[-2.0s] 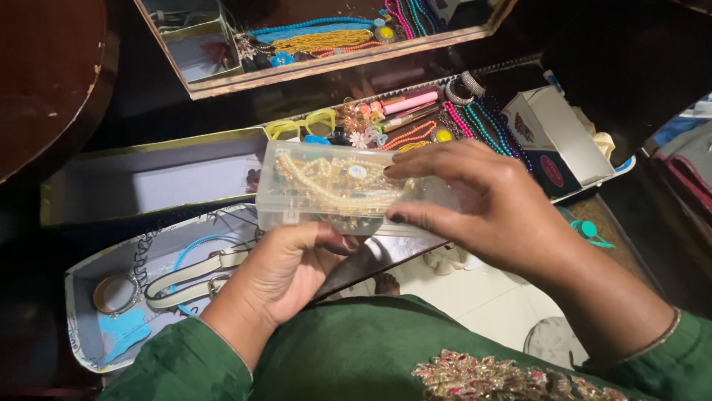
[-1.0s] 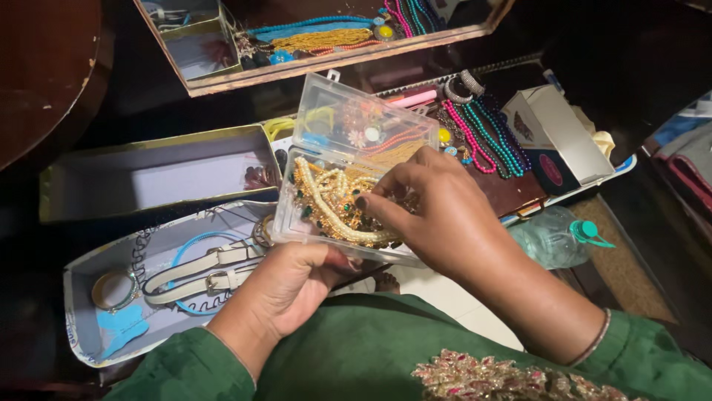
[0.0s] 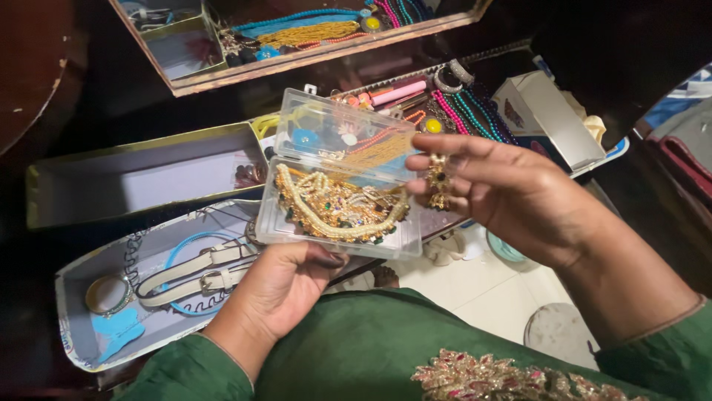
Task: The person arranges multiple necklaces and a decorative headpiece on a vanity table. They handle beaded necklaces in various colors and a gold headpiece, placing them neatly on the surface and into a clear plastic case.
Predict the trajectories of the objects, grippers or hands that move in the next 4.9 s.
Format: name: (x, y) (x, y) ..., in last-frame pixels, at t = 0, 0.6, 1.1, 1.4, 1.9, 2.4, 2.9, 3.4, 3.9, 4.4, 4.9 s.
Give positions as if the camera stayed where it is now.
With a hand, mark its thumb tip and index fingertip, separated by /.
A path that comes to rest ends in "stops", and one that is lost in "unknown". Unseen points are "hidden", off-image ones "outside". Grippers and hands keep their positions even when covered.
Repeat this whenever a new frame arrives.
clear plastic jewelry case: (345, 178) (280, 154) (277, 161) (273, 165) (282, 157) (311, 140) (310, 136) (346, 149) (372, 168) (381, 183) (384, 181)
gold earring with pearl loop: (437, 182) (499, 191) (450, 175) (442, 164) (467, 172) (474, 143) (476, 164) stops
left hand: (327, 259)/(338, 228) (272, 221)/(276, 207) (271, 229)/(279, 209) (270, 232)/(275, 213) (277, 222)/(280, 200) (307, 204)/(309, 185) (308, 204)/(310, 183) (343, 221)/(348, 193) (370, 251)/(368, 197) (369, 257)/(375, 212) (373, 257)/(369, 204)
right hand: (464, 160)/(424, 139) (501, 182)/(482, 153) (461, 205)/(439, 177) (452, 190)/(435, 169) (474, 185)/(466, 168) (445, 193)/(458, 160) (477, 191)/(487, 163) (449, 176)/(444, 160) (372, 202)/(379, 188) (409, 185)/(405, 192) (384, 206)/(402, 205)

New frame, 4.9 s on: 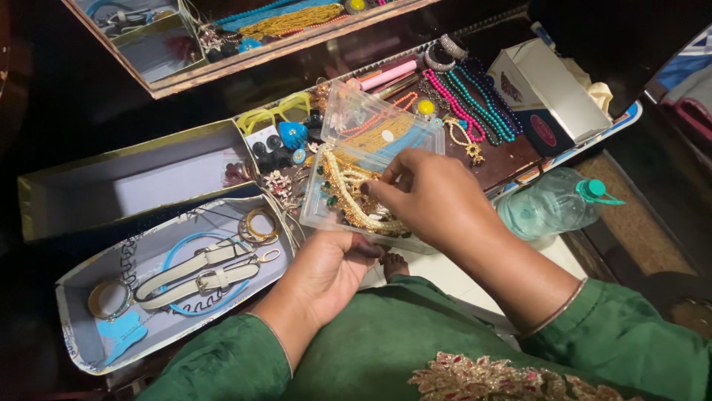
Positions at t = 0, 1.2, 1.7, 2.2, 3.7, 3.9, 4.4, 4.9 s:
clear plastic jewelry case: (373, 164) (369, 160) (366, 163) (389, 171) (402, 169) (373, 160) (342, 161) (324, 164)
gold earring with pearl loop: hidden hidden hidden hidden (381, 164) (445, 152) (450, 161) (452, 166)
multi-strand pearl and gold headpiece: hidden hidden hidden hidden hidden (379, 193) (350, 189) (331, 195)
left hand: (366, 244)/(360, 189) (362, 240)/(356, 187) (362, 243)/(363, 188) (374, 250)/(385, 202) (352, 182)/(380, 175) (327, 179)/(348, 169) (295, 182)/(315, 169) (275, 190)/(298, 176)
right hand: (373, 191)/(393, 188) (397, 178)/(400, 181) (404, 183)/(405, 178) (381, 195)/(372, 188) (388, 138)/(392, 141) (450, 110)/(444, 114) (451, 161)/(460, 162) (473, 136)/(474, 131)

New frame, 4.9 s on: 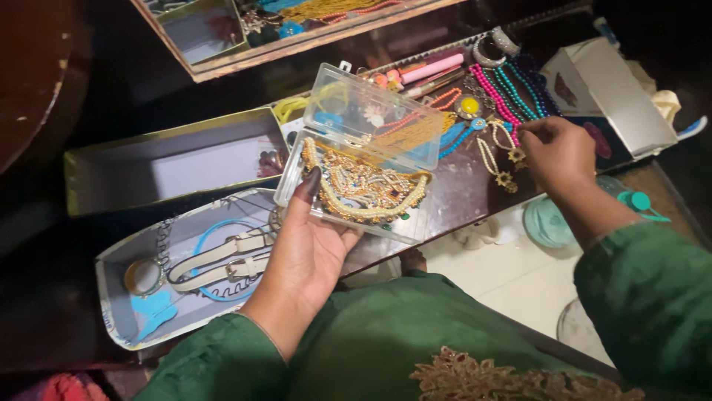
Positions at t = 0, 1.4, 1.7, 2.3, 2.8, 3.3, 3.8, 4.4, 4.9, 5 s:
clear plastic jewelry case: (364, 154) (381, 152) (380, 150) (406, 148) (423, 152) (420, 161) (305, 199) (279, 235) (294, 223) (295, 222)
gold earring with pearl loop: (495, 166) (489, 143) hidden hidden hidden (588, 187) stops
gold headpiece with jeweled band: hidden hidden hidden hidden hidden (472, 138) (474, 150) (377, 195) (407, 182) (408, 184)
multi-strand pearl and gold headpiece: (368, 186) (382, 180) (383, 180) (405, 181) (420, 184) (429, 188) (323, 223) (302, 255) (313, 243) (314, 243)
left hand: (312, 176)/(335, 163) (328, 168)/(351, 160) (329, 168)/(353, 158) (361, 168)/(380, 153) (384, 181)/(395, 165) (381, 194)/(392, 174) (277, 254)/(289, 217) (262, 305)/(272, 257) (273, 284)/(285, 241) (273, 284)/(284, 239)
right hand: (522, 136)/(524, 130) (500, 164)/(492, 139) (486, 147)/(483, 128) (445, 192)/(448, 178) (454, 201)/(453, 182) (496, 130)/(488, 128) (497, 124)/(486, 127) (398, 184)/(390, 187) (432, 183)/(435, 157) (440, 180)/(442, 151)

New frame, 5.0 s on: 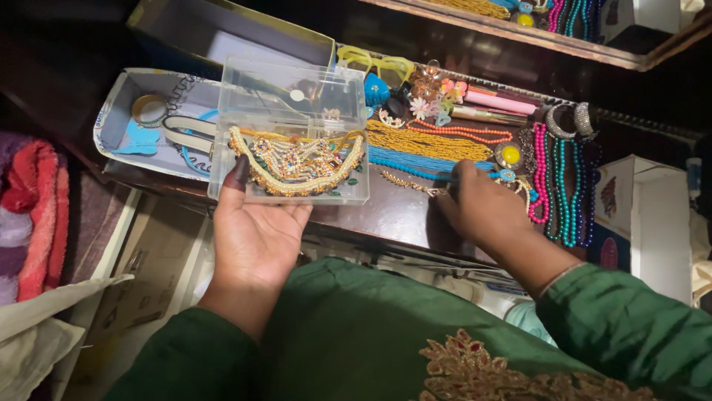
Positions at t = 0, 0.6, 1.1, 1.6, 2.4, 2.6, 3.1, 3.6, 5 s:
clear plastic jewelry case: (291, 131) (287, 136) (296, 137) (294, 139) (371, 143) (378, 144) (382, 144) (386, 157) (342, 156)
gold headpiece with jeweled band: (414, 184) (384, 169) (395, 170) (406, 175) hidden hidden hidden hidden (373, 175)
multi-strand pearl and gold headpiece: (296, 159) (293, 166) (300, 165) (298, 166) (374, 178) (381, 180) (384, 180) (382, 187) (346, 185)
left hand: (240, 160)/(277, 143) (235, 170)/(269, 151) (244, 168)/(277, 149) (243, 171)/(279, 153) (326, 171)/(350, 155) (337, 172)/(360, 157) (343, 172)/(365, 158) (342, 178)/(365, 167) (294, 181)/(319, 165)
right hand: (441, 197)/(461, 176) (409, 208)/(401, 170) (441, 201)/(418, 171) (438, 190)/(431, 168) (408, 194)/(418, 182) (405, 203)/(420, 187) (417, 200)/(425, 185) (415, 209)/(417, 197) (447, 142)/(433, 139)

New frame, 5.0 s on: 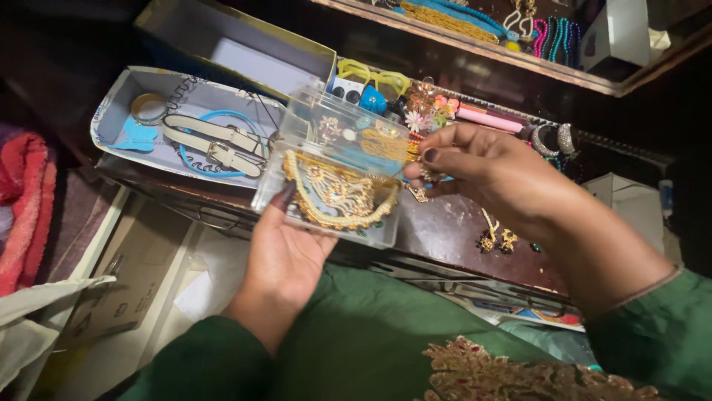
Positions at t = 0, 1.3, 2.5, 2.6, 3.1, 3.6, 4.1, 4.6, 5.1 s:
clear plastic jewelry case: (336, 165) (250, 142) (236, 145) (239, 145) (246, 146) (233, 150) (220, 154) (228, 150) (239, 143)
thin gold chain with pendant: (428, 176) (467, 192) (368, 201) (374, 203) (378, 204) (357, 199) (333, 186) (335, 178) (368, 187)
multi-strand pearl and gold headpiece: (338, 193) (260, 167) (246, 166) (250, 165) (255, 166) (244, 169) (235, 174) (241, 170) (249, 161)
left hand: (288, 187)/(313, 173) (198, 180)/(226, 160) (184, 184)/(209, 160) (188, 182)/(212, 158) (195, 179)/(220, 158) (182, 184)/(210, 163) (167, 192)/(198, 169) (176, 187)/(201, 165) (186, 174)/(215, 154)
right hand: (436, 154)/(424, 151) (448, 177)/(430, 166) (400, 214)/(393, 182) (411, 214)/(409, 183) (426, 248)/(405, 210) (397, 232)/(374, 204) (368, 214)/(341, 182) (357, 215)/(322, 181) (419, 240)/(388, 192)

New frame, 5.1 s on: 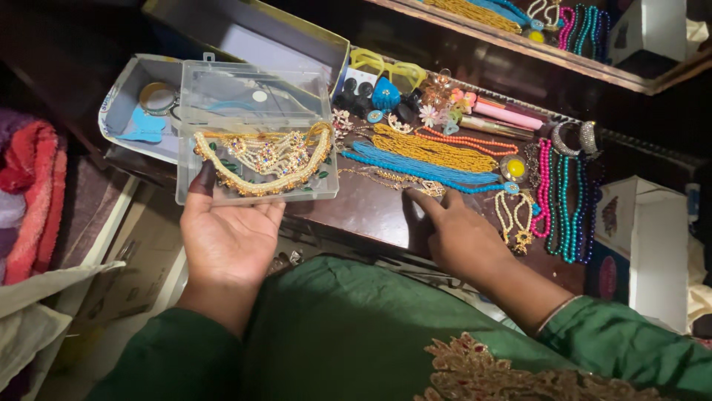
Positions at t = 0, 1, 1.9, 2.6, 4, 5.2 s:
clear plastic jewelry case: (258, 134) (320, 133) (334, 126) (262, 86) (212, 64) (246, 73)
thin gold chain with pendant: (387, 182) hidden hidden hidden (364, 176) hidden
multi-strand pearl and gold headpiece: (268, 153) (325, 163) (305, 139) (376, 144) (299, 178) (299, 178)
left hand: (205, 166)/(233, 145) (267, 165)/(296, 147) (278, 136)/(315, 133) (202, 93)/(241, 93) (148, 67)/(190, 67) (180, 78)/(225, 80)
right hand: (438, 238)/(408, 188) (419, 175)/(417, 155) (349, 177)/(365, 178) (446, 173)/(448, 171) (340, 208)/(362, 209) (334, 138)/(344, 123)

